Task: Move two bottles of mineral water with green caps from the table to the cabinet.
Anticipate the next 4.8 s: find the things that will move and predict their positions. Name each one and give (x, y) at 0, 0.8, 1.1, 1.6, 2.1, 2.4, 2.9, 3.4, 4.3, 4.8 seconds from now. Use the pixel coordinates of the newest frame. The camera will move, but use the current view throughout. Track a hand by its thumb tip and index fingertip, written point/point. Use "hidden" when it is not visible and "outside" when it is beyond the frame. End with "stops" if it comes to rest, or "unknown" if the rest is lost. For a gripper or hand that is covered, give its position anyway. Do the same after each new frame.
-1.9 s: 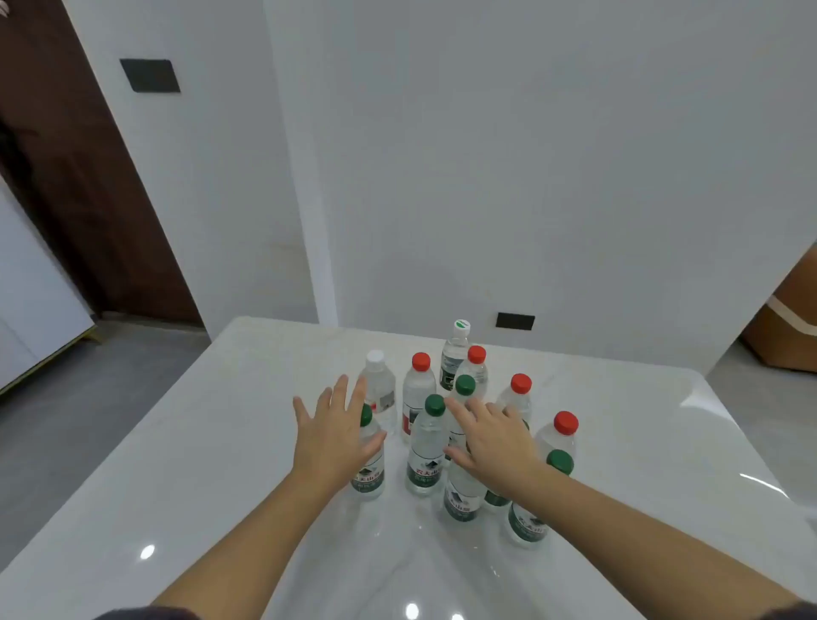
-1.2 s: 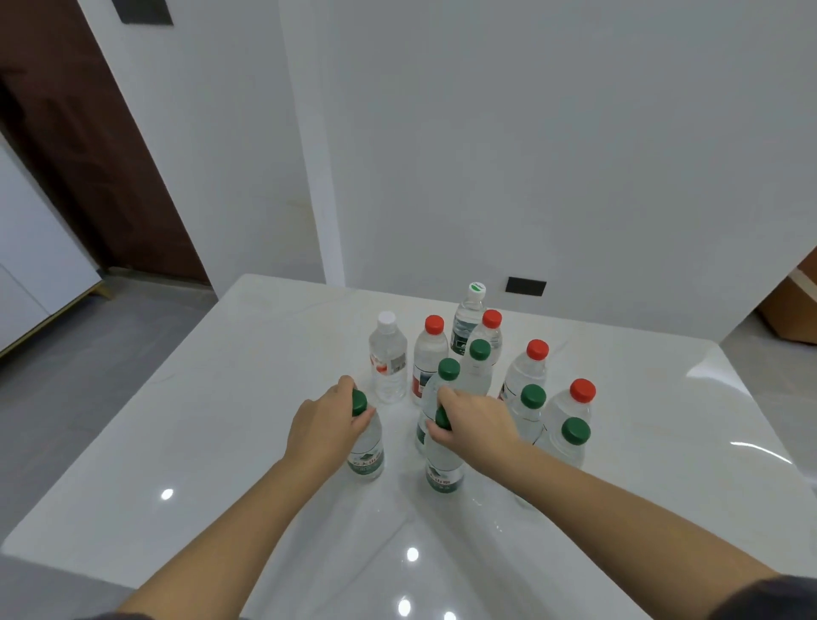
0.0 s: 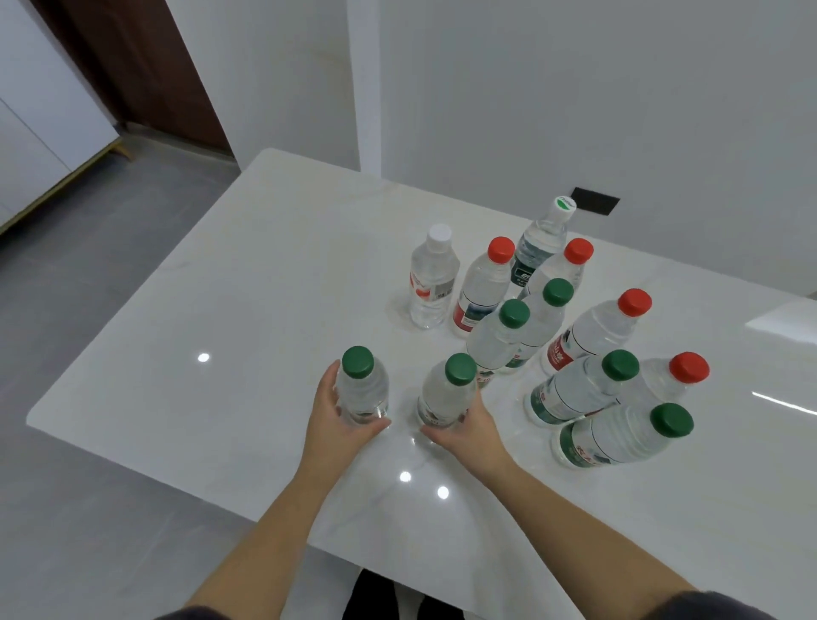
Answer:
green-capped water bottle: (363, 387) (340, 375) (283, 231) hidden hidden hidden hidden hidden hidden outside
green-capped water bottle: (447, 394) (458, 362) (522, 165) hidden hidden hidden hidden hidden outside outside
left hand: (391, 421)/(349, 366) (388, 415)/(350, 383) (372, 323)/(301, 272) unknown
right hand: (419, 428)/(446, 375) (415, 410)/(438, 371) (434, 304)/(479, 228) (438, 270)/(499, 45) unknown

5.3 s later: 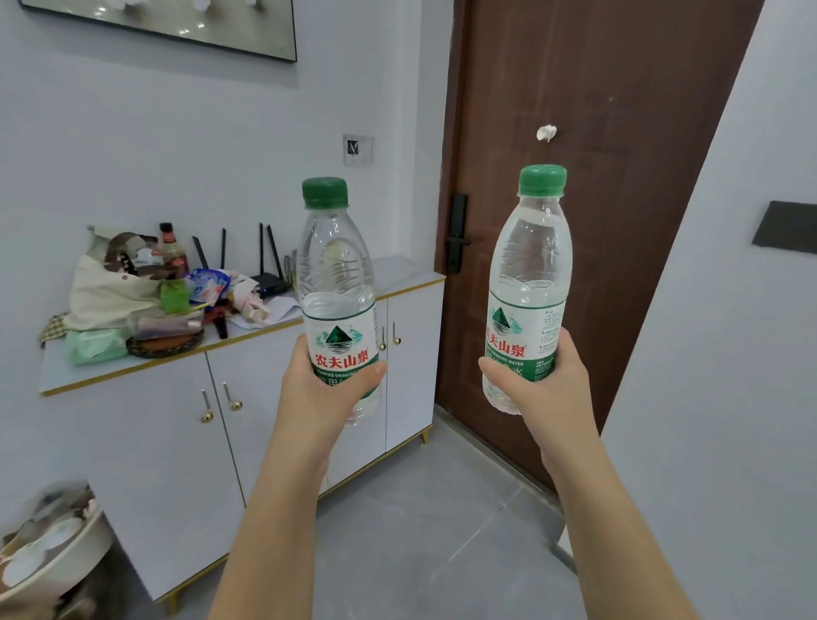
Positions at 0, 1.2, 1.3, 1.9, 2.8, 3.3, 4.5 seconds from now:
green-capped water bottle: (337, 302) (377, 217) (383, 217) (415, 206) (398, 223) (393, 238) (384, 232)
green-capped water bottle: (527, 291) (443, 217) (446, 216) (464, 206) (426, 226) (412, 240) (399, 231)
left hand: (385, 363)/(352, 328) (396, 250)/(381, 232) (401, 248)/(386, 232) (430, 231)/(416, 221) (406, 244)/(396, 237) (401, 257)/(389, 255) (391, 253)/(380, 249)
right hand: (479, 363)/(517, 327) (425, 253)/(441, 233) (429, 250)/(445, 232) (452, 234)/(462, 218) (419, 249)/(426, 236) (405, 261)/(411, 251) (399, 253)/(406, 252)

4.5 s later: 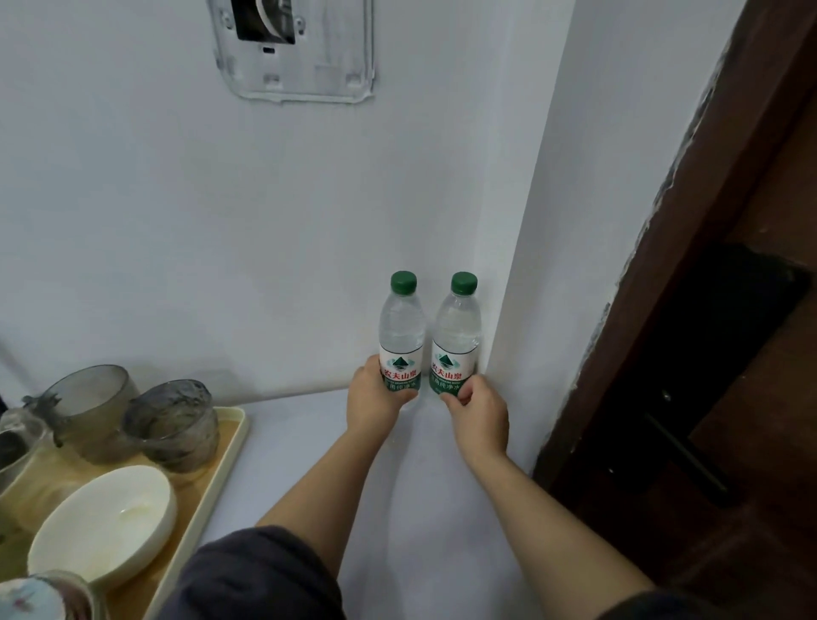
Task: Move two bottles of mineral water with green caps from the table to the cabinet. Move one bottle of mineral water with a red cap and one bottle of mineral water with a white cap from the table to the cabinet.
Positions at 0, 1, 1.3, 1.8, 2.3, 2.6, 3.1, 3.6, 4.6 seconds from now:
left hand: (417, 393)/(391, 368) (416, 383)/(391, 368) (391, 436)/(347, 395) outside outside unknown
right hand: (444, 396)/(463, 403) (444, 382)/(454, 388) (431, 434)/(445, 396) outside/(300, 533) outside unknown

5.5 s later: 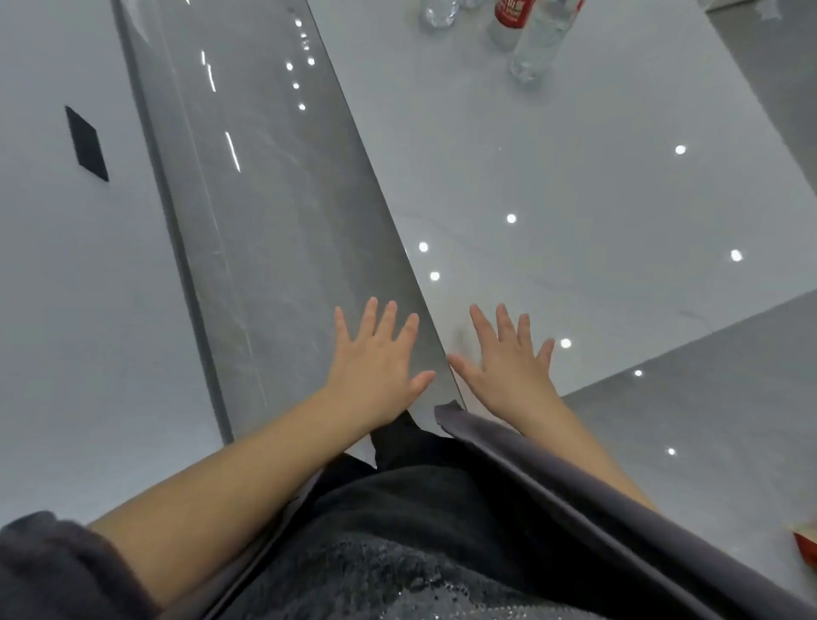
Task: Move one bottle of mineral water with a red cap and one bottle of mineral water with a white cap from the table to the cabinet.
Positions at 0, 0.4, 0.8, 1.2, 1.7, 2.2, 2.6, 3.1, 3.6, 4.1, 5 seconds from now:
white-capped water bottle with dark green label: (440, 10) (440, 10) (440, 10) (440, 10) (440, 10) (464, 11) (434, 61) (424, 61) (425, 68) (325, 137) outside
left hand: (434, 362)/(413, 303) (405, 264)/(391, 218) (340, 129)/(348, 92) (354, 36)/(366, 8) outside outside outside outside outside (335, 11)/(370, 6) outside
right hand: (450, 349)/(476, 301) (439, 267)/(472, 233) (376, 148)/(422, 132) (390, 69)/(435, 62) outside outside (410, 8)/(424, 33) (401, 7)/(416, 30) (402, 8)/(426, 43) (322, 62)/(327, 102) outside

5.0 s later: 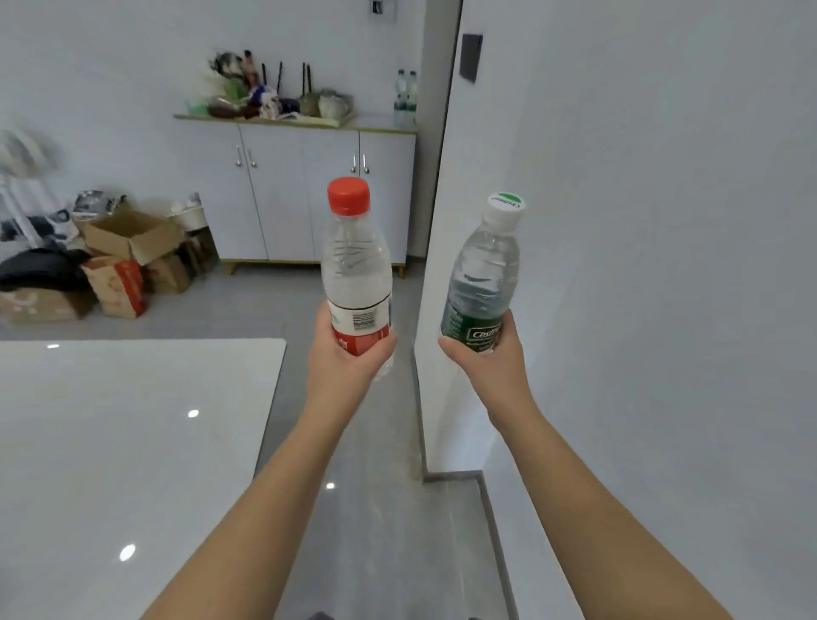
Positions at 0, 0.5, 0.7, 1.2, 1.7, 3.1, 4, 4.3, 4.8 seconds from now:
red-capped water bottle: (357, 279) (312, 93) (294, 85) (291, 77) (328, 69) (335, 61) (358, 58) (362, 61) (369, 70)
white-capped water bottle with dark green label: (481, 281) (464, 125) (446, 119) (421, 108) (409, 93) (390, 75) (399, 65) (401, 73) (402, 80)
left hand: (395, 340)/(362, 302) (360, 184)/(323, 134) (343, 164)/(303, 117) (330, 141)/(299, 101) (353, 107)/(331, 80) (346, 80)/(335, 67) (368, 72)/(358, 62) (372, 75)/(362, 66) (375, 81)/(367, 75)
right hand: (440, 340)/(472, 301) (414, 200)/(448, 153) (396, 188)/(429, 144) (377, 154)/(406, 124) (378, 118)/(402, 94) (369, 86)/(379, 74) (383, 74)/(391, 62) (386, 79)/(394, 68) (387, 84)/(394, 75)

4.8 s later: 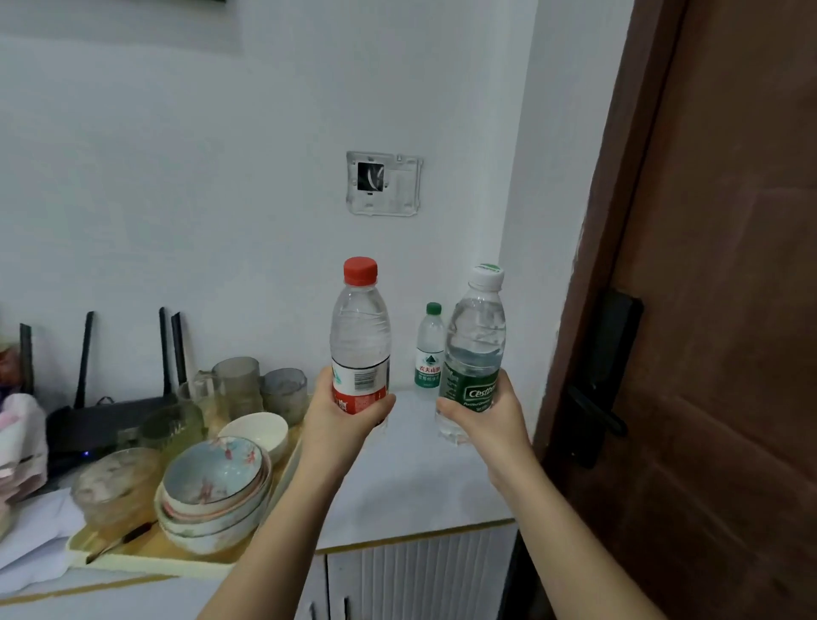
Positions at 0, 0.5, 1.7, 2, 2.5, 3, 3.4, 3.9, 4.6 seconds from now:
red-capped water bottle: (360, 343) (378, 387) (371, 377) (371, 366) (369, 360) (366, 359) (366, 359) (366, 359) hidden
white-capped water bottle with dark green label: (472, 353) (441, 391) (412, 376) (404, 364) (401, 361) (397, 361) (397, 361) (397, 361) hidden
left hand: (392, 401)/(358, 371) (396, 422)/(375, 401) (388, 409)/(369, 394) (386, 396)/(367, 384) (382, 387)/(365, 377) (385, 403)/(349, 384) (389, 455)/(347, 436) outside unknown
right hand: (439, 404)/(463, 367) (417, 421)/(435, 390) (403, 405)/(421, 391) (400, 393)/(415, 389) (397, 387)/(408, 390) (401, 402)/(415, 393) (405, 453)/(407, 415) (357, 586)/(324, 531) outside

